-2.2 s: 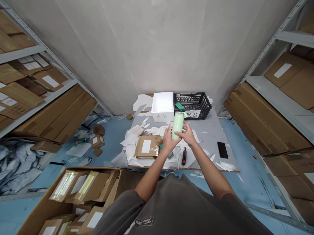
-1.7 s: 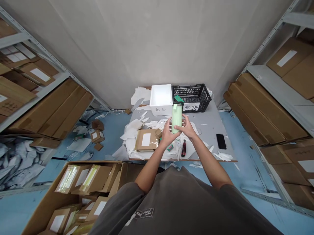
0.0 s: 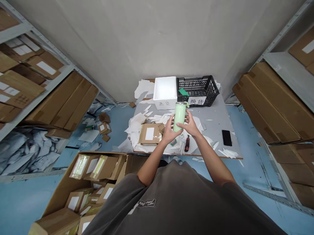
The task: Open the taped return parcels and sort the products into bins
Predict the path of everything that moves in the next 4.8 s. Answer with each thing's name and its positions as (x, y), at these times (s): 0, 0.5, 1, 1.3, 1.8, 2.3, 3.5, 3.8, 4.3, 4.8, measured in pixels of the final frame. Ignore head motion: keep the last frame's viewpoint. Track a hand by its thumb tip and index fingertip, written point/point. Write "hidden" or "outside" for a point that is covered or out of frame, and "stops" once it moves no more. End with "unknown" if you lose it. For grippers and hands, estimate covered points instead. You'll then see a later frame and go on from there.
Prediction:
light green bottle: (180, 117) (178, 118) (178, 121) (176, 122) (178, 124) (183, 126) (175, 131) (174, 132) (171, 138) (172, 139)
small green product box: (173, 142) (173, 142) (173, 142) (172, 140) (171, 138) (170, 136) (170, 135) (172, 137) (171, 139) (171, 141)
left hand: (183, 130)/(173, 114) (183, 132)/(172, 115) (181, 132)/(172, 117) (181, 132)/(172, 117) (179, 134)/(175, 122) (166, 137)/(167, 135) (169, 142)/(172, 141) (166, 142)/(169, 137) (172, 141)/(171, 133) (173, 143)/(170, 138)
right hand: (176, 124)/(184, 108) (175, 124)/(182, 108) (175, 125)/(180, 112) (173, 125)/(179, 112) (176, 123)/(180, 114) (181, 124)/(188, 117) (174, 133)/(179, 123) (171, 137)/(174, 129) (173, 143)/(171, 134) (174, 144)/(174, 136)

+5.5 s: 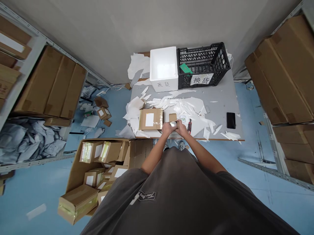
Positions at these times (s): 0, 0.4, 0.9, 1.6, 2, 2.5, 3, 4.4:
small green product box: (173, 125) (173, 125) (172, 126) (173, 126) (174, 126) (175, 127) (175, 123) (183, 62)
left hand: (177, 127)/(171, 126) (168, 125)/(167, 122) (171, 127)/(171, 120) (172, 129)/(173, 127) (173, 131)/(174, 128) (174, 131)/(175, 127) (174, 124)/(171, 119) (184, 62)/(178, 57)
right hand: (174, 129)/(176, 121) (173, 131)/(176, 121) (174, 129)/(174, 126) (176, 127)/(175, 126) (176, 129)/(176, 128) (175, 128)/(180, 127) (174, 127)/(178, 120) (191, 67)/(194, 60)

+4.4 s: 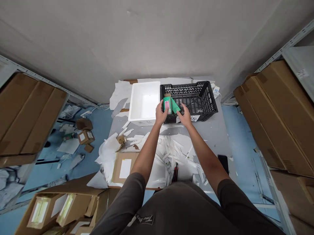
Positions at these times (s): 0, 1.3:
small green product box: (167, 105) (157, 113)
taped cardboard parcel with white label: (126, 168) (133, 169)
left hand: (168, 107)/(162, 100) (130, 180)/(124, 171)
right hand: (177, 111)/(180, 103) (142, 184)/(143, 171)

